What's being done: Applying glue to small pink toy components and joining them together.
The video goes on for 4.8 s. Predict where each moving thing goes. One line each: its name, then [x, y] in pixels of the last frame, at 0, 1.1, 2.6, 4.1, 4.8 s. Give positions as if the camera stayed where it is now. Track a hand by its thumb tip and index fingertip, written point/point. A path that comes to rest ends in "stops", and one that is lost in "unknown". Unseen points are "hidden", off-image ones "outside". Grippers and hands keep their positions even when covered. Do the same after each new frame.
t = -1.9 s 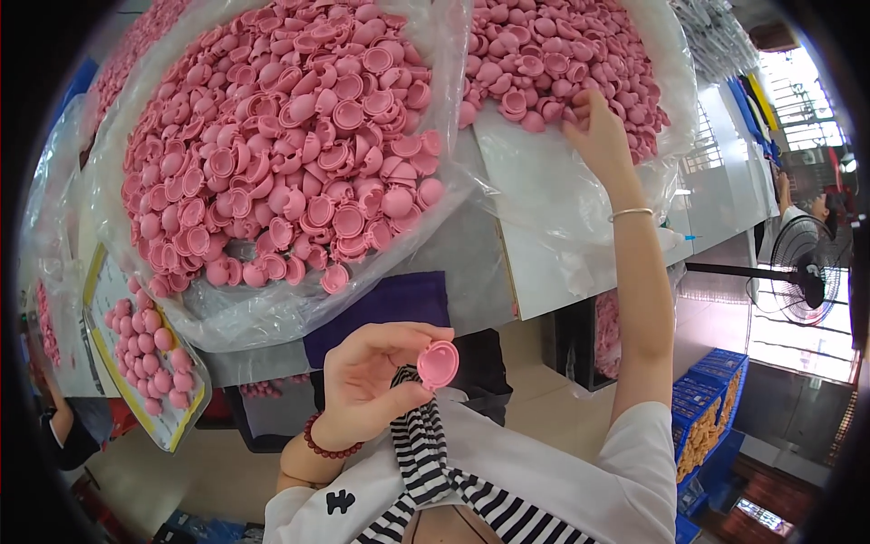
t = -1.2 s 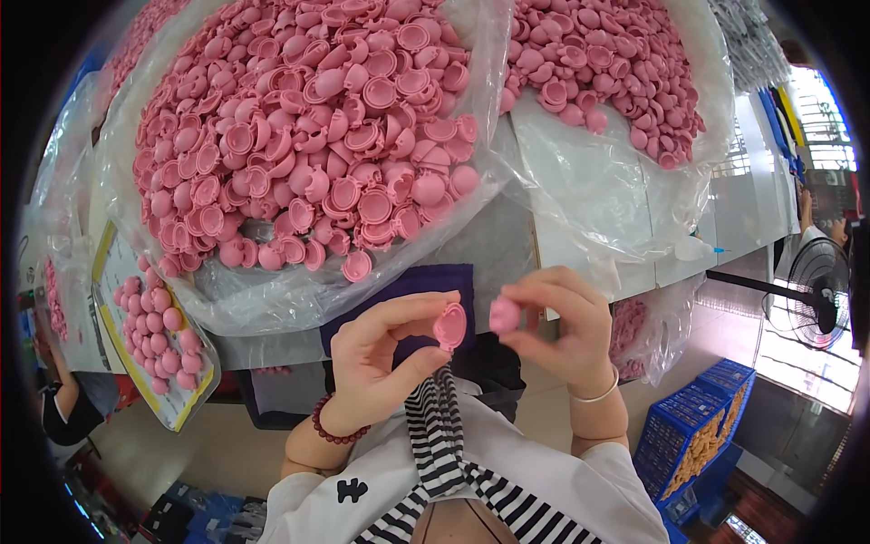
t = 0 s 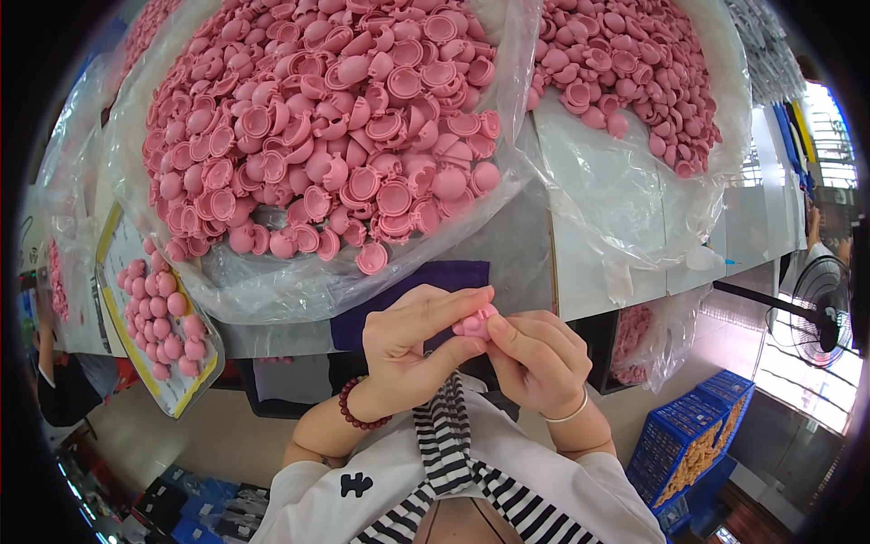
clear glue bottle with blue nozzle: [704, 258] [706, 292] [561, 402] [700, 258] [700, 258]
pink toy half-shell: hidden [228, 251] [459, 355] [455, 348] [475, 337]
pink domed toy piece: hidden hidden hidden [658, 144] [484, 333]
left hand: [481, 344]/[482, 294] [239, 251]/[223, 238] [443, 381]/[452, 330] [447, 378]/[449, 315] [477, 368]/[481, 310]
right hand: [489, 334]/[494, 317] [711, 286]/[715, 281] [570, 481]/[545, 349] [662, 156]/[670, 145] [492, 352]/[492, 334]

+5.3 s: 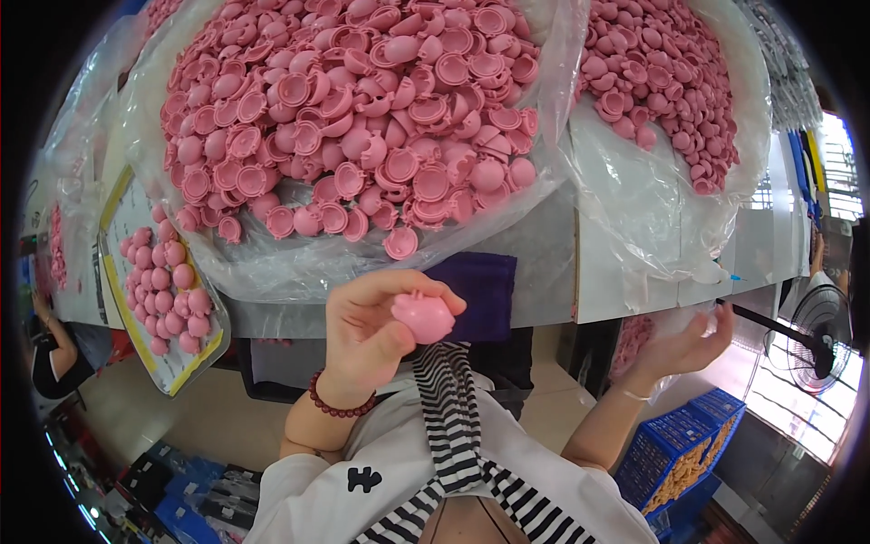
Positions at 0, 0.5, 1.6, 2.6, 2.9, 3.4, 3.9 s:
clear glue bottle with blue nozzle: [708, 273] [710, 283] [598, 336] [605, 390] [609, 383] [704, 309] [711, 276]
pink toy half-shell: [420, 316] [148, 297] hidden hidden hidden hidden hidden
pink domed toy piece: [428, 320] [149, 298] hidden hidden hidden hidden hidden
pink toy half-shell: hidden hidden [497, 335] [502, 339] [499, 339] [477, 338] [498, 327]
left hand: [405, 338]/[433, 282] [162, 263]/[152, 247] [487, 368]/[509, 301] [480, 370]/[493, 301] [479, 371]/[489, 304] [452, 360]/[471, 290] [483, 363]/[490, 293]
right hand: [704, 310]/[722, 310] [718, 273]/[724, 269] [601, 360]/[608, 287] [606, 466]/[585, 344] [618, 462]/[596, 341] [715, 314]/[730, 297] [730, 273]/[750, 284]

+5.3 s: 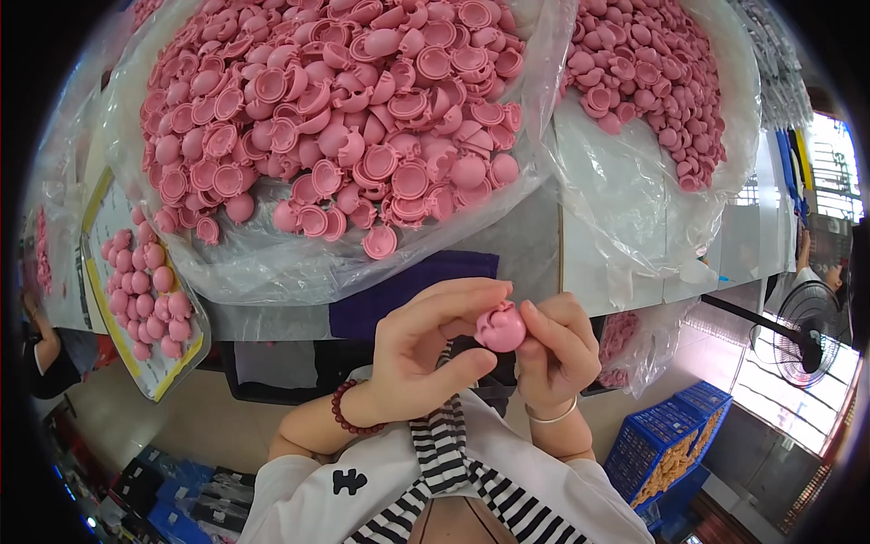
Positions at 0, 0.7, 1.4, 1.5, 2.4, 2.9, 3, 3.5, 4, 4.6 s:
clear glue bottle with blue nozzle: [697, 272] [697, 272] [697, 272] [697, 272] [697, 272] [697, 272] [702, 279] [694, 315] [553, 365] [612, 393]
pink toy half-shell: [495, 328] [500, 333] [499, 340] [499, 344] [455, 341] [400, 341] [390, 347] [160, 282] hidden hidden
pink domed toy piece: [504, 330] [510, 335] [508, 340] [508, 345] [462, 345] [405, 343] [394, 350] [162, 283] hidden hidden
pink toy half-shell: hidden hidden hidden hidden hidden hidden hidden hidden [456, 329] [477, 335]
left hand: [492, 357]/[495, 294] [486, 361]/[499, 296] [492, 368]/[501, 314] [491, 371]/[502, 315] [454, 373]/[475, 315] [351, 351]/[425, 315] [327, 367]/[403, 323] [177, 257]/[161, 246] [439, 348]/[444, 328] [463, 366]/[464, 301]
right hand: [507, 341]/[522, 307] [505, 350]/[528, 316] [501, 361]/[520, 324] [500, 364]/[520, 326] [662, 323]/[678, 321] [698, 268]/[702, 269] [701, 271]/[698, 270] [700, 307]/[701, 287] [551, 382]/[544, 333] [602, 455]/[595, 341]

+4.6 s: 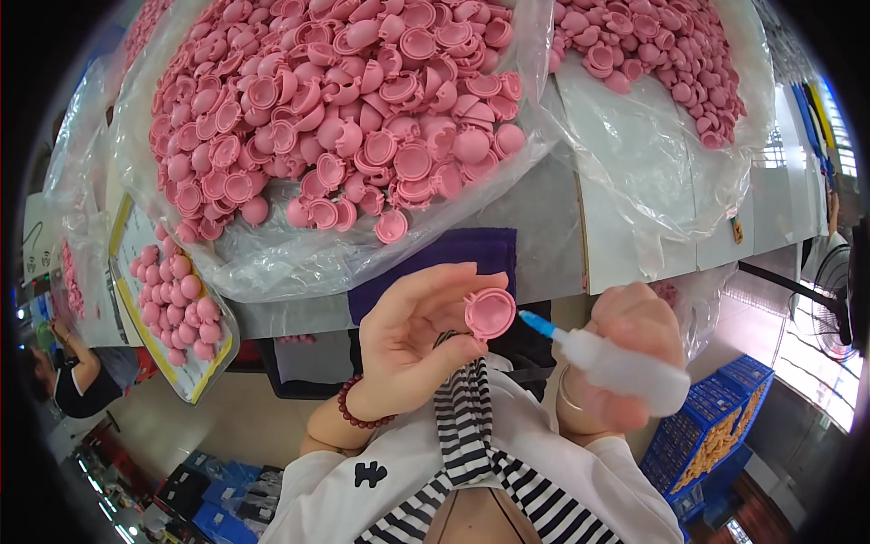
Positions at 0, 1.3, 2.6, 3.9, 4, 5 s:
clear glue bottle with blue nozzle: [618, 369] [596, 362] [723, 235] stops
pink toy half-shell: [489, 313] [482, 311] [470, 322] [466, 274] [471, 276] [446, 303]
pink domed toy piece: hidden hidden hidden [546, 226] [548, 246] [453, 308]
left hand: [479, 346]/[473, 277] [479, 343]/[473, 290] [429, 338]/[472, 270] [466, 307]/[447, 247] [471, 309]/[453, 250] [439, 336]/[464, 280]
right hand: [624, 440]/[613, 311] [607, 450]/[579, 324] [635, 97]/[639, 74] [538, 244]/[553, 213] [529, 264]/[547, 225] [688, 283]/[698, 272]

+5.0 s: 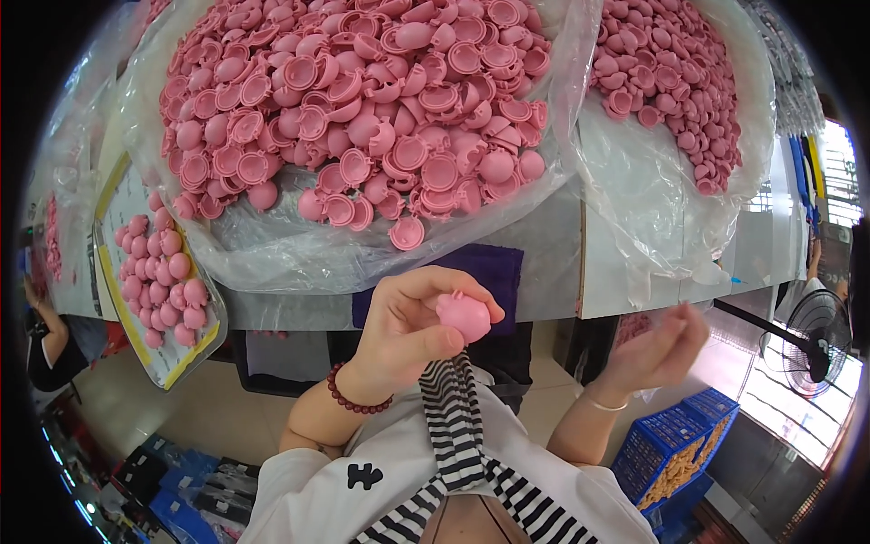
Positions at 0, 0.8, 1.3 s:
clear glue bottle with blue nozzle: [710, 275] [720, 302] [569, 230]
pink toy half-shell: [461, 314] [377, 302] [412, 339]
pink domed toy piece: [468, 320] [381, 301] [414, 340]
left hand: [454, 345]/[478, 294] [306, 309]/[384, 276] [408, 395]/[425, 313]
right hand: [673, 315]/[682, 306] [726, 291]/[720, 277] [558, 246]/[576, 226]

